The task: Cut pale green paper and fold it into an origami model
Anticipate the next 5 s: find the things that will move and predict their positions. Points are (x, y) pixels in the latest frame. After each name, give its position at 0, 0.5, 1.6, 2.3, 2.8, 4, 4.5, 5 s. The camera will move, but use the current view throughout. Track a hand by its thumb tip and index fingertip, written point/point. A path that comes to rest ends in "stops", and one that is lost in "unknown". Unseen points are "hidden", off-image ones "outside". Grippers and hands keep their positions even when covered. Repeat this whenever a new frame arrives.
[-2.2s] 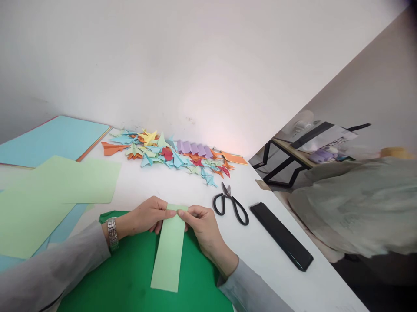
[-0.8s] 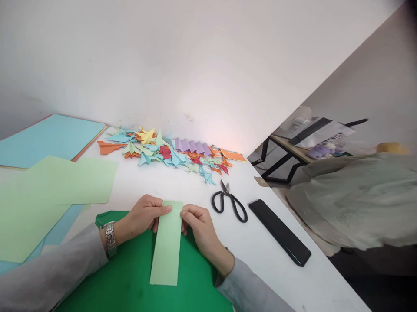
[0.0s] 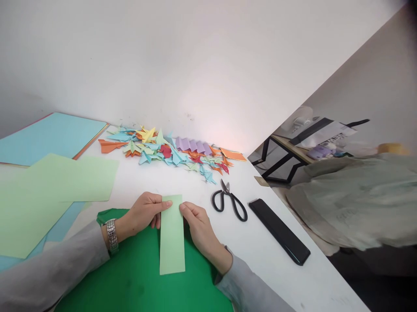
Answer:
small pale green paper sheet: (172, 234) (175, 237) (174, 226) (176, 221) (176, 216) (173, 211) (171, 205) (168, 200)
left hand: (174, 202)/(163, 217) (176, 202)/(163, 216) (173, 197)/(160, 212) (178, 205)/(169, 215) (175, 205)/(162, 222) (174, 201)/(162, 219) (171, 196)/(161, 214) (168, 191)/(158, 208)

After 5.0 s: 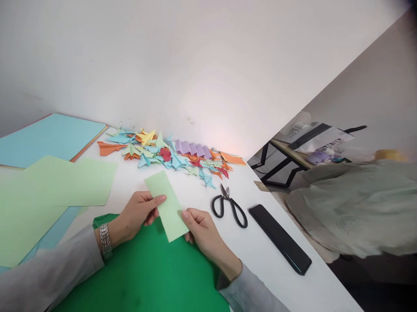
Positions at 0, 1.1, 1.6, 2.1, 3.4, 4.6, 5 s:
small pale green paper sheet: (167, 205) (169, 243) (168, 246) (163, 251) (166, 253) (186, 268) (189, 265)
left hand: (167, 196)/(157, 214) (176, 228)/(162, 241) (180, 224)/(169, 240) (180, 229)/(170, 245) (174, 206)/(163, 225) (160, 238)/(153, 241) (155, 232)/(149, 240)
right hand: (181, 210)/(188, 231) (180, 212)/(193, 231) (181, 213)/(190, 228) (184, 207)/(191, 232) (184, 205)/(183, 232) (168, 244)/(176, 249) (173, 240)/(182, 243)

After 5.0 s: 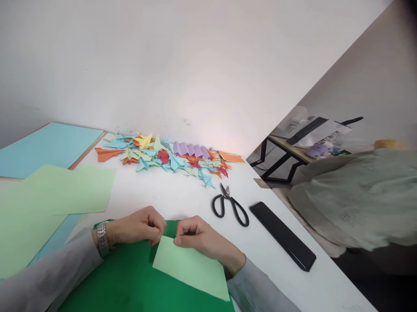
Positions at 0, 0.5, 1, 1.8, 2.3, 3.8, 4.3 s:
small pale green paper sheet: (191, 267) (183, 261) (179, 241) (160, 206) (163, 203) (174, 225) (170, 228)
left hand: (155, 236)/(149, 244) (172, 228)/(157, 233) (167, 208)/(151, 215) (151, 181)/(139, 194) (153, 184)/(144, 197) (179, 220)/(176, 213) (162, 205)/(165, 195)
right hand: (174, 243)/(183, 246) (171, 233)/(179, 241) (186, 225)/(188, 231) (187, 205)/(182, 204) (182, 210)/(189, 221) (184, 213)/(185, 219) (185, 207)/(182, 200)

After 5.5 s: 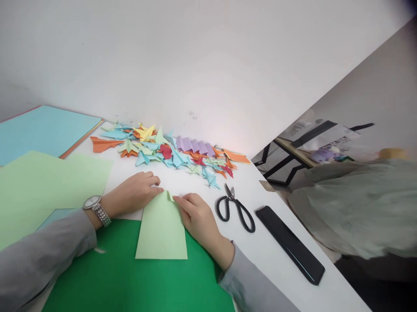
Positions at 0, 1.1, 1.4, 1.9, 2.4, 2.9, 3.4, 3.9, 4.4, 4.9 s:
right hand: (181, 204)/(172, 198) (175, 208)/(165, 203) (174, 209)/(165, 204) stops

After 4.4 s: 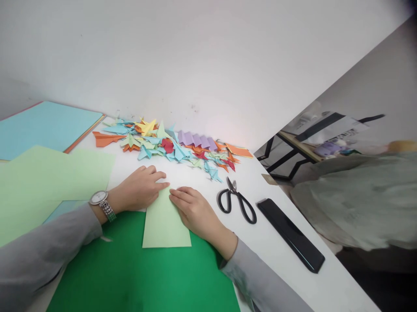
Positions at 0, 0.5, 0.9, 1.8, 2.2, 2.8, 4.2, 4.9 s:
left hand: (158, 188)/(169, 186) (160, 192)/(165, 184) (159, 192)/(169, 186) (160, 190)/(167, 186) (156, 200)/(166, 195) (157, 207)/(168, 200) stops

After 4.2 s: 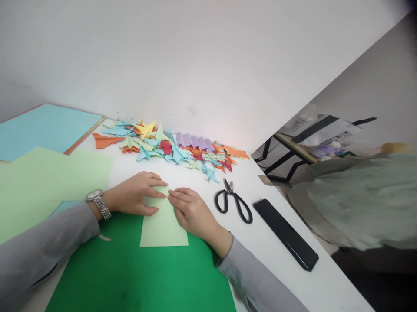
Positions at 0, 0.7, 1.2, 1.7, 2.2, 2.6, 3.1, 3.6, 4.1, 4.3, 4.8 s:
left hand: (156, 208)/(166, 200) (156, 208)/(167, 200) (156, 206)/(167, 201) (158, 198)/(165, 201) (157, 199)/(167, 201) (169, 202)/(174, 190) (171, 207)/(173, 195) (170, 204)/(169, 190) (166, 204)/(166, 191) (166, 205)/(166, 196) (166, 203)/(165, 198)
right hand: (176, 205)/(165, 198) (175, 205)/(164, 198) (176, 203)/(164, 198) (163, 212)/(167, 197) (173, 203)/(173, 197) (171, 204)/(170, 199) (173, 202)/(172, 195) (172, 202)/(171, 195) (172, 200)/(171, 196) (170, 201)/(170, 193) (167, 200)/(165, 185)

